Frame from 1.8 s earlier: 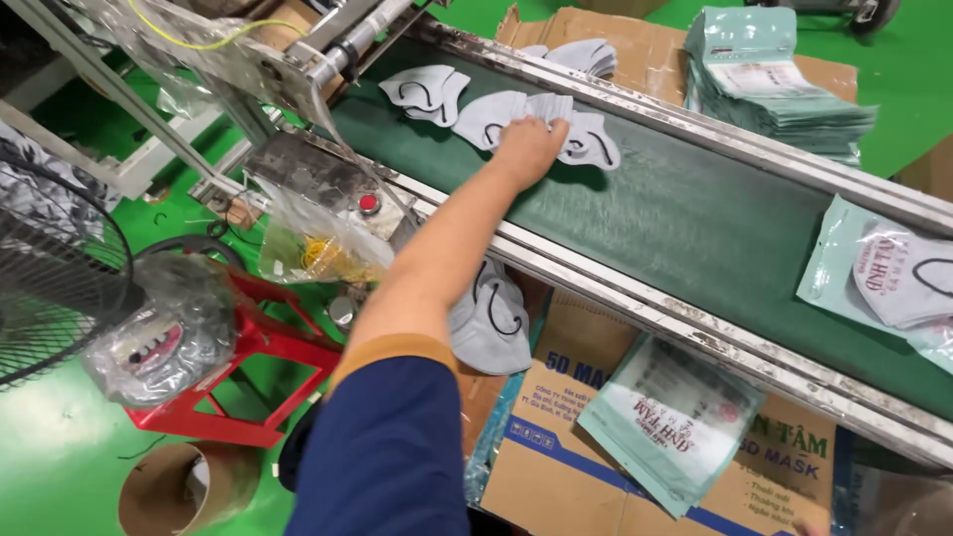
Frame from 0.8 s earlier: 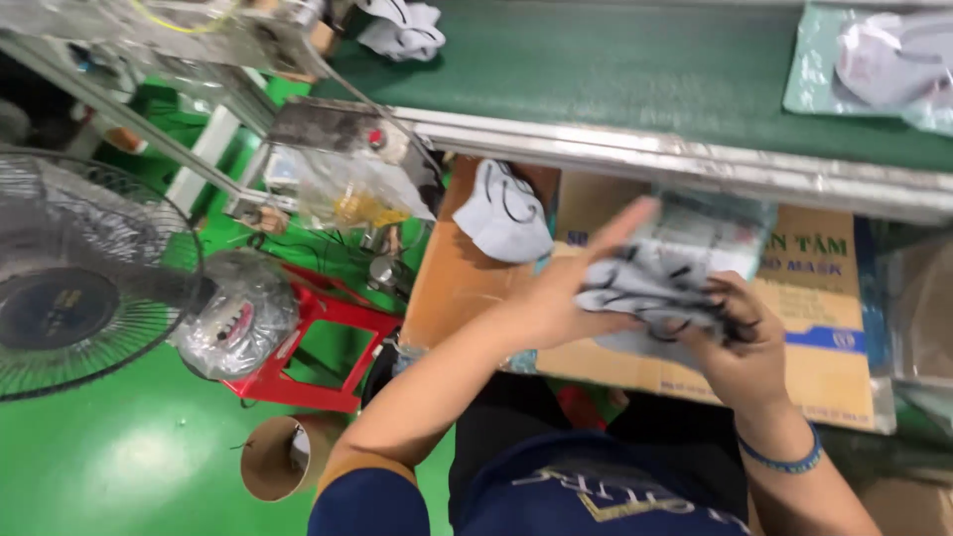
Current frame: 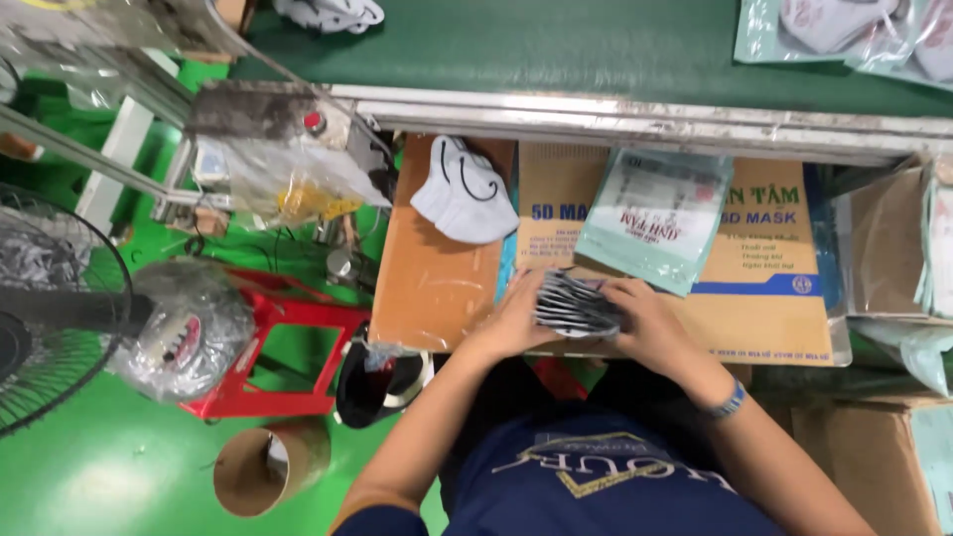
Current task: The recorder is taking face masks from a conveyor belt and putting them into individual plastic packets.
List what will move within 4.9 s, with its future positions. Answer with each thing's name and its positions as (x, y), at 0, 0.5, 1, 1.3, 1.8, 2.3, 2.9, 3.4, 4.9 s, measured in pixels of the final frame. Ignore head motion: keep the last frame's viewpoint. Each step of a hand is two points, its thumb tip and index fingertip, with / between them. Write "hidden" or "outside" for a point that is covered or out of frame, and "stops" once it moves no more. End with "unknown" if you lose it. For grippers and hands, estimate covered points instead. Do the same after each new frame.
stack of grey face masks: (576, 305) (620, 315) (615, 340) (627, 353) (602, 296) (634, 275) (655, 398) (670, 400) (780, 66)
stack of grey face masks: (463, 192) (463, 192) (463, 192) (463, 192) (463, 192) (463, 192) (463, 192) (463, 192) (491, 239)
mint green plastic packet: (655, 217) (655, 217) (656, 214) (661, 216) (672, 287) (625, 281) (644, 389) (672, 390) (765, 73)
left hand: (563, 330)/(562, 272) (594, 369)/(578, 293) (603, 341)/(626, 275) (629, 350)/(637, 321) (577, 305)/(599, 274) (600, 297)/(611, 282) (619, 361)/(614, 306) (633, 370)/(633, 363) (490, 275)/(452, 193)
right hand: (599, 351)/(599, 291) (616, 360)/(607, 329) (637, 284)/(646, 280) (648, 267)/(649, 243) (654, 267)/(637, 258) (605, 336)/(603, 287) (664, 353)/(656, 344) (694, 365)/(686, 348) (502, 269)/(520, 187)

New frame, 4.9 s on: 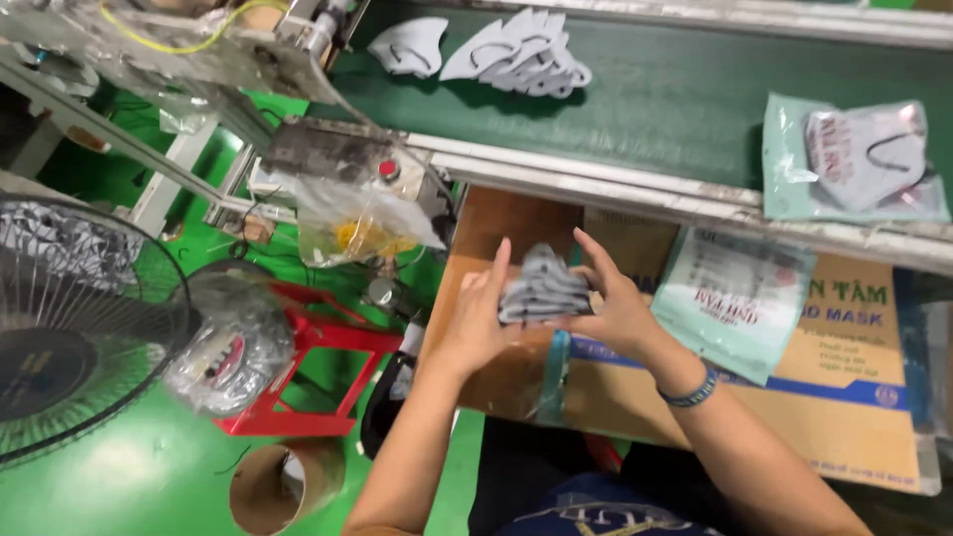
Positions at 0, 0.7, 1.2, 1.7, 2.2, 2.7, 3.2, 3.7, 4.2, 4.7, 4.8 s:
stack of grey face masks: (542, 290) (591, 387) (678, 414) (704, 414) (673, 350) (749, 533) (729, 515) (757, 494) (814, 72) stops
stack of grey face masks: (521, 57) (521, 57) (521, 57) (521, 57) (521, 57) (521, 57) (521, 57) (521, 57) (526, 45) (593, 49) (653, 59)
mint green plastic packet: (734, 299) (734, 299) (731, 281) (755, 297) (781, 359) (726, 519) (740, 510) (762, 484) (792, 73) stops
left hand: (534, 322)/(503, 235) (579, 454)/(566, 346) (663, 414)/(686, 335) (693, 417)/(705, 368) (685, 355)/(681, 330) (708, 503)/(731, 487) (683, 452)/(680, 426) (717, 428)/(710, 413) (566, 105)/(572, 11) (584, 62)/(584, 29) (621, 72)/(608, 35)
right hand: (551, 323)/(575, 236) (585, 416)/(582, 379) (704, 339)/(710, 338) (727, 313)/(712, 304) (694, 350)/(694, 305) (694, 456)/(692, 397) (728, 461)/(717, 447) (802, 467)/(790, 435) unknown

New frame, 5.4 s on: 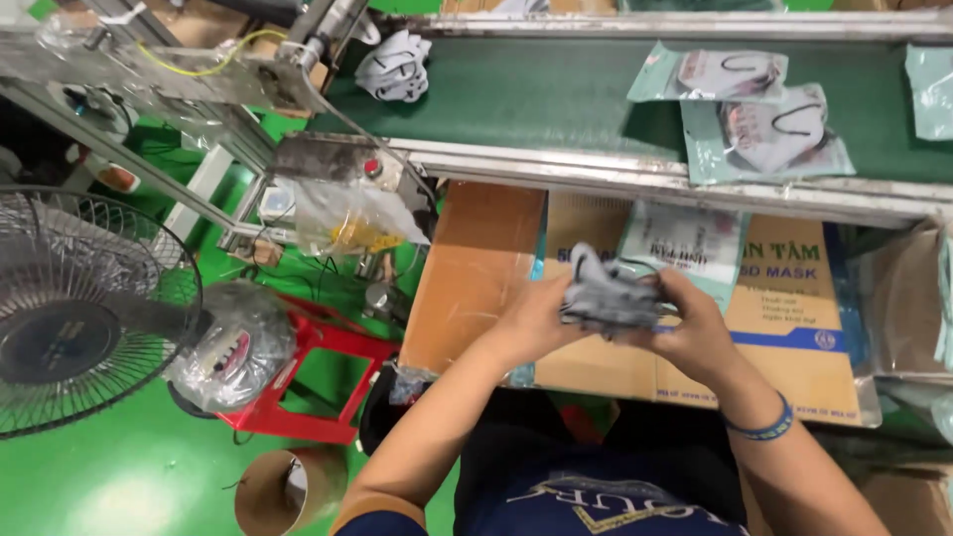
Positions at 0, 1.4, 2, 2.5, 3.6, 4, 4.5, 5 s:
stack of grey face masks: (610, 296) (640, 371) (617, 320) (642, 302) (666, 416) (727, 81) (701, 76) (701, 76)
stack of grey face masks: (393, 67) (393, 67) (393, 67) (393, 67) (393, 67) (393, 67) (487, 89) (539, 26)
mint green plastic packet: (682, 253) (680, 255) (659, 309) (628, 309) (668, 406) (709, 83) (686, 83) (686, 83)
left hand: (599, 342)/(600, 290) (635, 371)/(646, 323) (593, 329)/(612, 304) (604, 324)/(620, 309) (631, 393)/(619, 386) (618, 139)/(613, 114) (517, 129)/(505, 68) (530, 65)/(525, 51)
right hand: (629, 323)/(643, 283) (660, 306)/(664, 298) (675, 296)/(656, 288) (619, 338)/(622, 289) (698, 399)/(690, 378) (871, 374)/(854, 320) unknown

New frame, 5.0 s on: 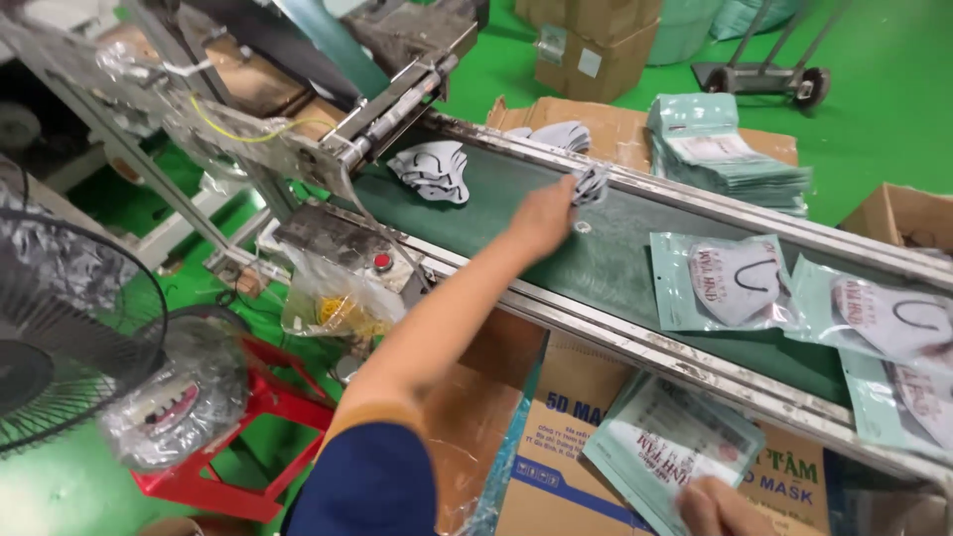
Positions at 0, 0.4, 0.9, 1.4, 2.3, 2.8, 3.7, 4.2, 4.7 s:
stack of grey face masks: (585, 188) (619, 450) (560, 516) outside outside (586, 509) (576, 512) (576, 505) (633, 485)
mint green plastic packet: (673, 451) (673, 451) (673, 451) (673, 451) (665, 448) (647, 518) outside outside (651, 485)
left hand: (568, 215)/(567, 201) (583, 486)/(585, 391) outside/(558, 465) (533, 523)/(548, 472) outside/(618, 479) (565, 503)/(594, 479) (528, 481)/(548, 441) (574, 492)/(594, 470) (591, 491)/(606, 469)

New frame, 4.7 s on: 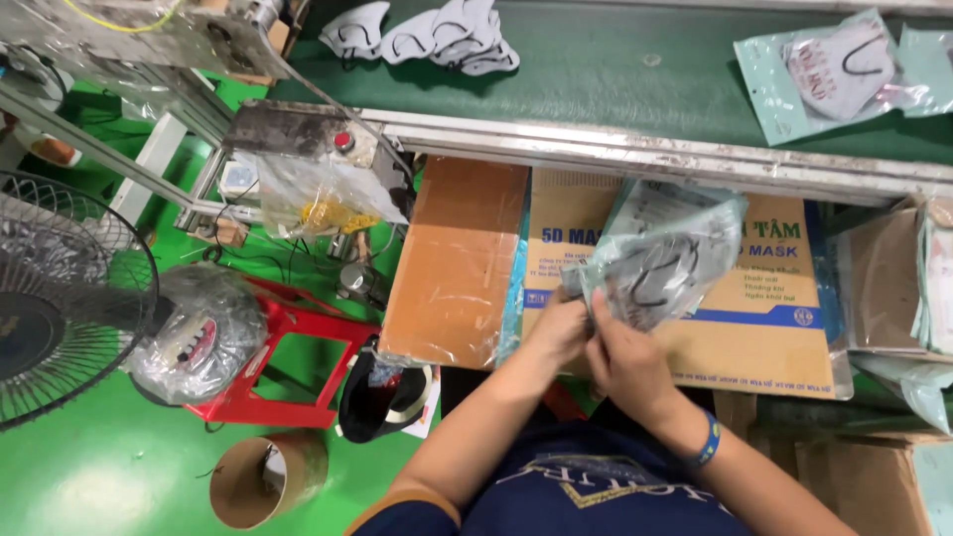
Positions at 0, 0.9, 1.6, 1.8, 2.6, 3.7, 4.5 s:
stack of grey face masks: (643, 278) (654, 419) (796, 67) stops
stack of grey face masks: (462, 37) (462, 37) (474, 35) (456, 49) (578, 282) (573, 333) (599, 358)
mint green plastic packet: (660, 268) (656, 407) (778, 73) stops
mint green plastic packet: (673, 205) (673, 205) (673, 205) (673, 205) (673, 205) (673, 205) (653, 249)
left hand: (606, 306)/(615, 284) (626, 380)/(617, 360) (514, 103)/(515, 23) (472, 87)/(469, 54) (559, 304)/(534, 203) (560, 324)/(566, 295) (583, 354)/(602, 295)
right hand: (612, 331)/(617, 287) (679, 386)/(669, 373) (845, 346)/(859, 332) (790, 333)/(788, 323) (592, 310)/(599, 286) (593, 345)/(579, 308) (634, 308)/(640, 305)

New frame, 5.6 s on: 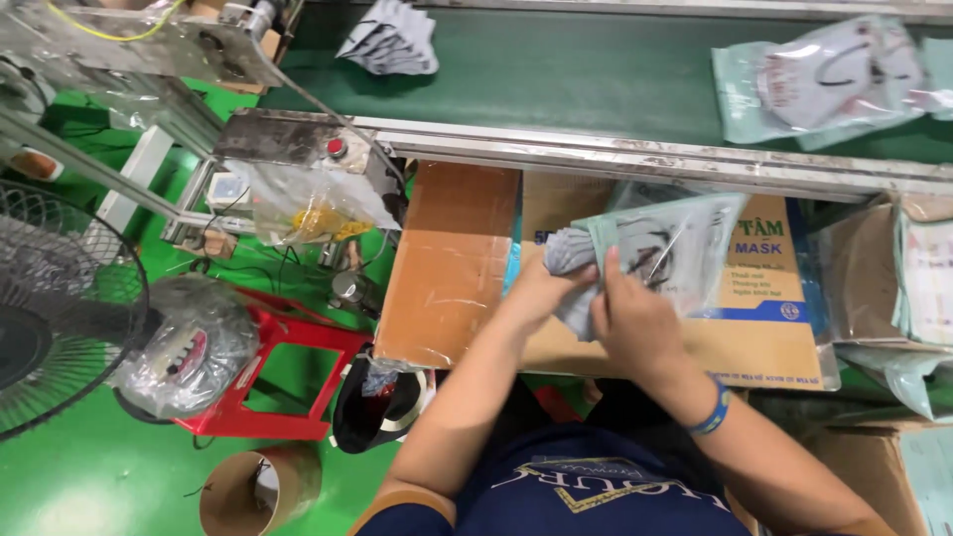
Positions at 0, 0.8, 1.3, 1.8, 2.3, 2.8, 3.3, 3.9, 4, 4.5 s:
stack of grey face masks: (603, 268) (659, 405) (710, 203) (730, 40) stops
stack of grey face masks: (389, 39) (389, 39) (389, 39) (454, 47) (613, 73) (582, 297) (580, 298) (618, 292) (618, 296) (583, 289)
mint green plastic packet: (663, 256) (656, 388) (713, 186) (721, 51) stops
left hand: (584, 295)/(595, 276) (635, 371)/(631, 339) (656, 162)/(656, 151) (464, 84)/(491, 47) (583, 132)/(568, 49) (569, 337)/(572, 261) (573, 318)/(550, 277) (601, 301)/(594, 292) (598, 282)/(589, 275) (548, 265)/(553, 249)
right hand: (603, 295)/(610, 256) (668, 371)/(657, 358) (826, 298)/(835, 278) (837, 303)/(830, 304) (607, 258)/(656, 186) (593, 314)/(603, 272) (581, 303)/(581, 289) (639, 281)/(606, 277) (647, 276)/(609, 269) (606, 319)/(596, 309)

